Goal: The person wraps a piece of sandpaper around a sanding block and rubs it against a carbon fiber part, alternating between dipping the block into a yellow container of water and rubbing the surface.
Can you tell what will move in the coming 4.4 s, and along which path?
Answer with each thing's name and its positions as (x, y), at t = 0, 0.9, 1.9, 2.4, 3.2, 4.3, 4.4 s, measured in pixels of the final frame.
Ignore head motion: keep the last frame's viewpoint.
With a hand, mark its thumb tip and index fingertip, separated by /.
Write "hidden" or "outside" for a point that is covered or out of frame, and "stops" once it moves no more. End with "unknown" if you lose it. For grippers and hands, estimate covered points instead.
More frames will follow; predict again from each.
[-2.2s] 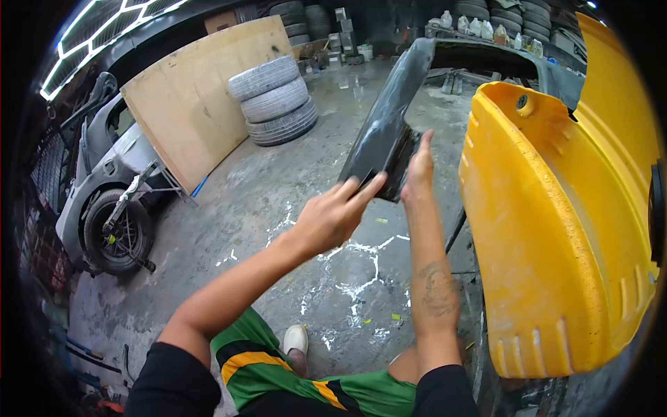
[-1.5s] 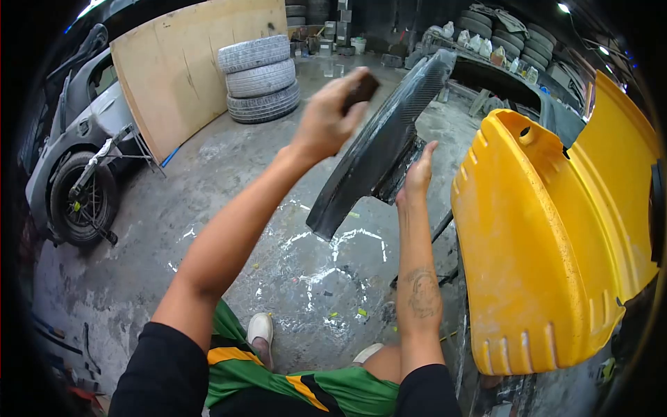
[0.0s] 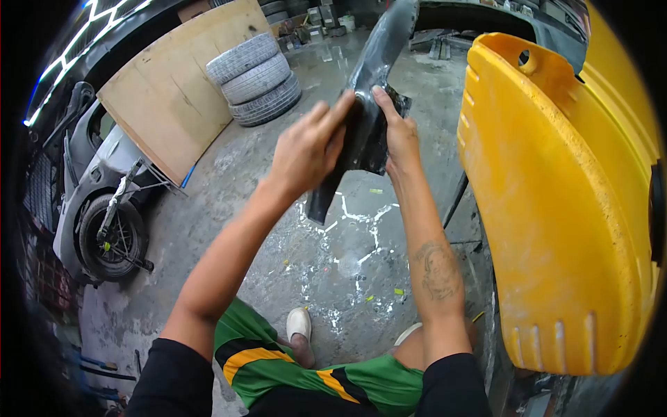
brown sanding block: (345, 125) (338, 125) (343, 116) (351, 129) (378, 60) (336, 113) (333, 156)
dark gray sandpaper piece: (348, 119) (340, 118) (348, 108) (356, 122) (383, 55) (342, 106) (337, 149)
left hand: (342, 129)/(353, 89) (338, 135)/(344, 93) (342, 130)/(346, 84) (348, 147)/(357, 104) (379, 65)/(394, 27) (336, 135)/(342, 94) (332, 162)/(338, 119)
right hand: (377, 86)/(372, 96) (376, 87)/(374, 99) (377, 85)/(370, 103) (398, 85)/(379, 108) (396, 86)/(380, 105) (398, 83)/(380, 108) (399, 79)/(381, 103)

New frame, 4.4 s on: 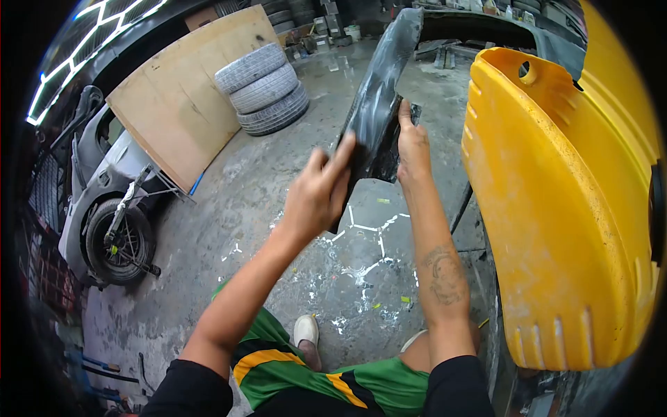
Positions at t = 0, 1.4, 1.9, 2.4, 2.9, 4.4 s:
brown sanding block: (346, 167) (573, 191) (372, 85) (353, 170) (356, 135) (285, 211)
dark gray sandpaper piece: (350, 161) hidden (377, 81) (357, 163) (360, 130) (289, 199)
left hand: (345, 173)/(351, 132) (588, 219)/(595, 211) (365, 96)/(366, 59) (352, 178)/(351, 142) (352, 146)/(353, 117) (290, 204)/(283, 189)
right hand: (408, 94)/(390, 116) (411, 109)/(389, 116) (406, 95)/(389, 115) (402, 97)/(389, 125) (404, 97)/(389, 125) (406, 102)/(399, 107)

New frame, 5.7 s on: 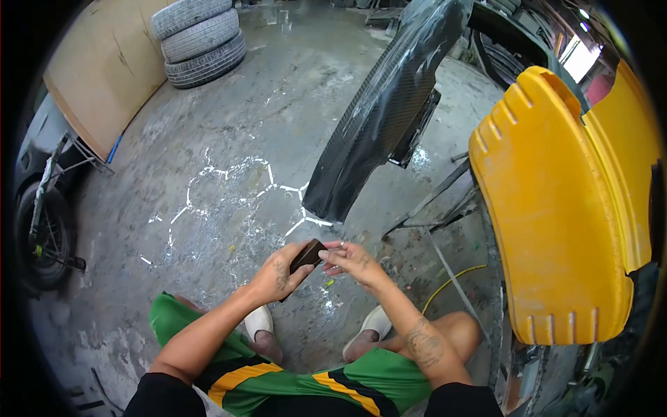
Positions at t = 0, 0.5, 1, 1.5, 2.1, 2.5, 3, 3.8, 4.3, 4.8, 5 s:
brown sanding block: (302, 263) (306, 259) (288, 242) (291, 273) (293, 272) (290, 260) (297, 269) (292, 274) (292, 271) (295, 265) (297, 267)
dark gray sandpaper piece: (310, 253) (314, 248) (313, 246) (296, 245) (306, 253) (307, 252) (303, 258) stops
left hand: (310, 267)/(310, 242) (311, 259)/(312, 231) (300, 239)/(286, 213) (284, 233)/(295, 234) (299, 241)/(299, 228) (294, 234)/(292, 222) (300, 243)/(295, 234) (295, 241)/(304, 234) stops
right hand: (322, 252)/(322, 245) (317, 240)/(319, 234) (325, 235)/(327, 224) (302, 271)/(297, 262) (324, 240)/(328, 239) (321, 236)/(323, 231) (315, 242)/(315, 225) (320, 242)/(315, 225) stops

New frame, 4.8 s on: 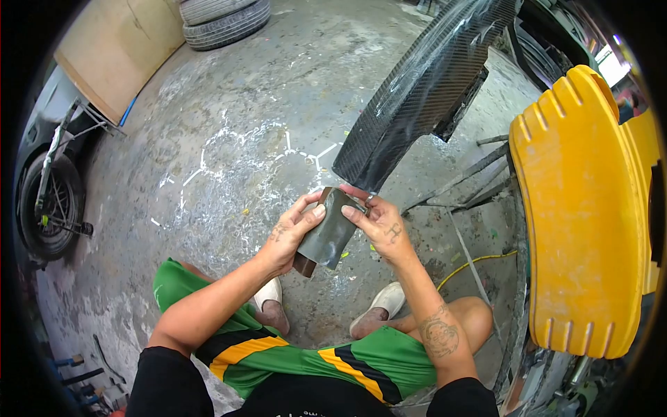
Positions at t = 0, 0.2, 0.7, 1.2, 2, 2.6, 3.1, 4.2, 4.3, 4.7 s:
brown sanding block: (317, 236) (318, 238) (320, 237) (326, 217) (295, 181) (408, 149) (470, 89) (454, 135) (455, 104) (462, 81)
dark gray sandpaper piece: (330, 228) (331, 229) (332, 229) (331, 212) (300, 171) (415, 141) (477, 84) (464, 123) (463, 96) (471, 74)
left hand: (321, 206)/(328, 195) (321, 207)/(329, 197) (321, 206)/(334, 201) (336, 225)/(328, 191) (302, 182)/(293, 147) (380, 142)/(435, 110) (438, 88)/(492, 62) (426, 132)/(487, 97) (425, 108)/(483, 75) (436, 97)/(486, 62)
right hand: (345, 207)/(341, 188) (346, 208)/(342, 189) (345, 207)/(343, 193) (346, 215)/(340, 209) (475, 115)/(445, 112) (485, 61)/(449, 48) (489, 70)/(446, 67) (488, 65)/(446, 67) (485, 66)/(442, 68) (494, 70)/(448, 73)

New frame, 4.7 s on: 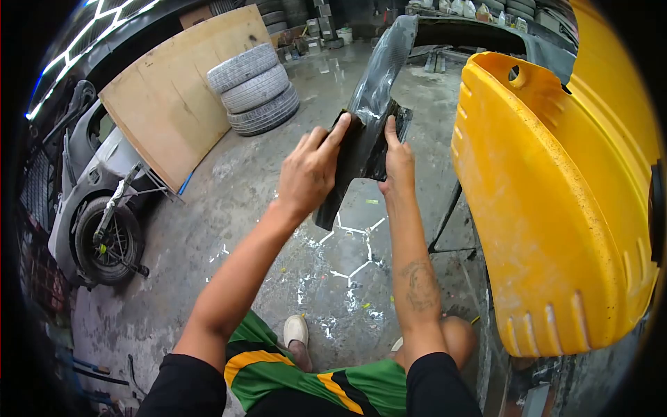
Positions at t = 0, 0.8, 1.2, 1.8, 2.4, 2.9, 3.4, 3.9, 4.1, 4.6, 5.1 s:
brown sanding block: (344, 138) (346, 149) (343, 133) (349, 137) (341, 137) (387, 25) (553, 161) (371, 67) (347, 174) (348, 138) (346, 182)
dark gray sandpaper piece: (349, 130) (350, 143) (346, 126) (353, 129) (345, 130) (395, 16) (385, 43) (377, 64) (351, 169) (352, 132) (351, 174)
left hand: (336, 154)/(350, 118) (332, 160)/(350, 123) (337, 148)/(346, 110) (341, 157)/(353, 119) (336, 159)/(345, 120) (403, 38)/outside (557, 204)/(572, 210) (362, 78)/(387, 41) (333, 182)/(352, 147) (337, 147)/(353, 111) (341, 188)/(353, 152)

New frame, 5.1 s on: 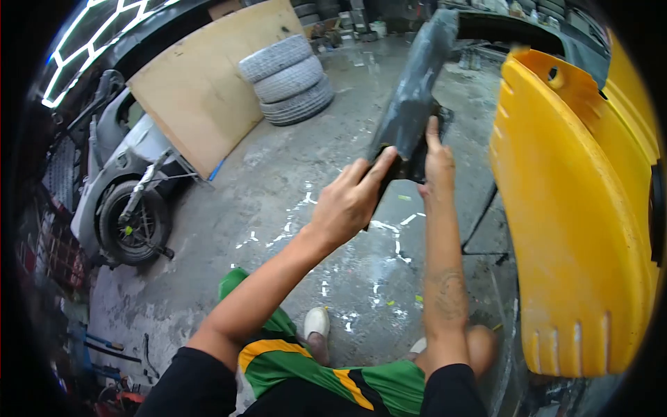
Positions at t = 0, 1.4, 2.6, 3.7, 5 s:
brown sanding block: (384, 177) (410, 100) (393, 95) (383, 167) (385, 175)
dark gray sandpaper piece: (389, 169) (414, 94) (396, 88) (386, 162) (389, 168)
left hand: (377, 183)/(392, 147) (406, 106)/(417, 69) (392, 104)/(399, 67) (373, 182)/(381, 134) (370, 178)/(396, 143)

